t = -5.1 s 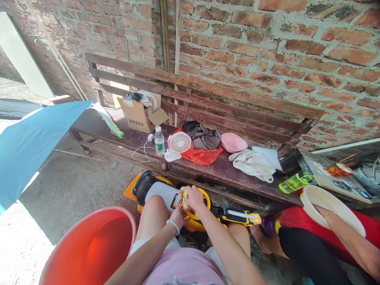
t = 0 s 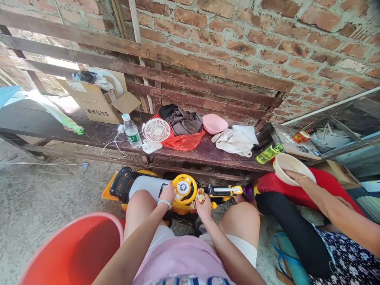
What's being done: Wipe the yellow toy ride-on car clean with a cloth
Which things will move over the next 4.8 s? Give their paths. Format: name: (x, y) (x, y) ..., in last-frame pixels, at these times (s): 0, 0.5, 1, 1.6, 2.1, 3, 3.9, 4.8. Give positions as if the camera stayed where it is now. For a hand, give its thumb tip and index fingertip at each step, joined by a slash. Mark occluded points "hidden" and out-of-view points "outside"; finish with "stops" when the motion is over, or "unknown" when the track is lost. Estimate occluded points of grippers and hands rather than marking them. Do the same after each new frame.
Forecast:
crumpled yellow and red patterned cloth: (199, 198) (191, 211) (224, 185) (233, 191) (220, 187) (192, 174) (181, 186) (193, 188)
left hand: (172, 189)/(172, 185) (171, 189)/(172, 182) (176, 195)/(178, 183) (176, 194)/(177, 183) (176, 195)/(177, 183) (175, 196)/(177, 184) (176, 208)/(177, 193) (172, 212)/(176, 193)
right hand: (197, 198)/(200, 192) (193, 207)/(193, 200) (222, 188)/(222, 179) (239, 196)/(232, 189) (221, 186)/(220, 184) (193, 177)/(192, 172) (184, 193)/(180, 187) (189, 200)/(189, 192)

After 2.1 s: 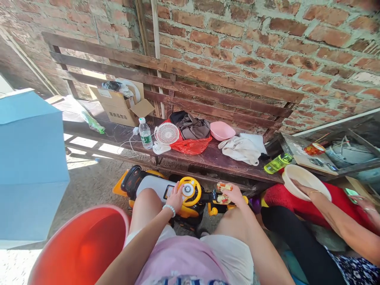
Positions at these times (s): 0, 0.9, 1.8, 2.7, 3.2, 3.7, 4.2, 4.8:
crumpled yellow and red patterned cloth: (224, 192) (197, 176) (185, 186) (197, 190) (188, 179) (179, 205) (195, 188) (188, 200)
left hand: (180, 195)/(182, 185) (179, 196)/(182, 185) (179, 208)/(181, 195) (175, 212)/(180, 194) (172, 212)/(180, 195) (169, 205)/(171, 187) (170, 209)/(179, 194) (170, 209)/(178, 194)
right hand: (225, 191)/(224, 189) (197, 179)/(197, 175) (188, 194)/(184, 188) (192, 202)/(193, 194) (189, 189)/(187, 181) (183, 212)/(177, 208) (196, 197)/(193, 190) (190, 210)/(188, 197)

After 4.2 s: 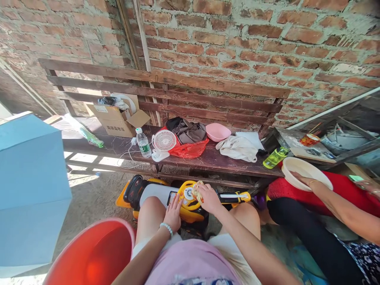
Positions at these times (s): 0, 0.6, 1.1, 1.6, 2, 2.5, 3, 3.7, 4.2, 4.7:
crumpled yellow and red patterned cloth: (198, 192) (192, 204) (187, 200) (186, 200) (194, 213) (198, 187) (199, 210) (222, 194) (241, 193) (222, 194)
right hand: (199, 200)/(195, 194) (194, 214)/(191, 202) (187, 204)/(185, 199) (187, 212)/(179, 201) (198, 222)/(191, 215) (199, 189)/(198, 183) (196, 205)/(197, 205) (221, 191)/(220, 190) (244, 194)/(243, 189) (222, 192)/(222, 189)

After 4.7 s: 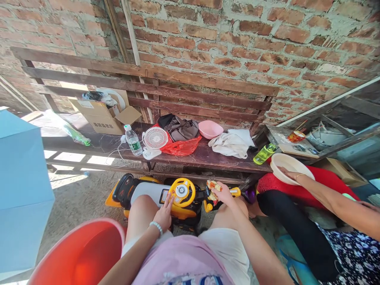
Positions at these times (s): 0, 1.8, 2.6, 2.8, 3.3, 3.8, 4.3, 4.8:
crumpled yellow and red patterned cloth: (213, 190) (212, 192) (212, 191) (221, 189) (214, 190) (215, 195) (216, 199) (215, 201)
left hand: (167, 214)/(174, 195) (179, 209)/(182, 192) (176, 209)/(181, 192) stops
right hand: (213, 189)/(213, 186) (207, 185)/(210, 187) (210, 187)/(210, 187) (220, 186)/(219, 186) (212, 187)/(213, 187) unknown

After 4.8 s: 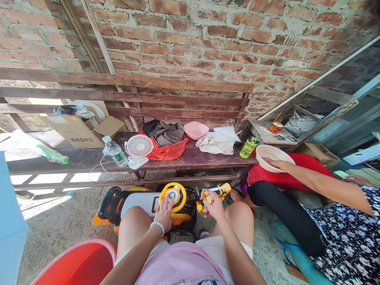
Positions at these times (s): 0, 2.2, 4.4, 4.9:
crumpled yellow and red patterned cloth: (206, 201) (193, 195) (183, 213) (183, 218)
right hand: (207, 200)/(205, 192) (184, 191)/(184, 188) (186, 200)/(187, 205) unknown

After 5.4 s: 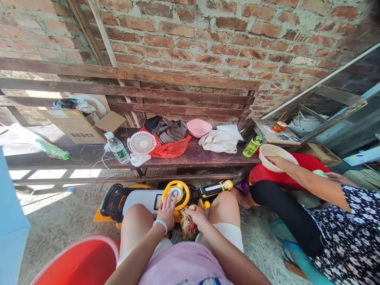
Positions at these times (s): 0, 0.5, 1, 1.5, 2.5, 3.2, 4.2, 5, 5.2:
crumpled yellow and red patterned cloth: (188, 222) (227, 194) (238, 200) (250, 240) (208, 223) (203, 216) (205, 210) (217, 199) (212, 192)
right hand: (183, 210)/(187, 210) (227, 195)/(226, 187) (235, 192)/(236, 194) (242, 220)/(243, 225) (209, 225)/(209, 227) (201, 203)/(201, 206) (201, 204)/(202, 204) (217, 191)/(217, 190) (209, 189)/(207, 184)

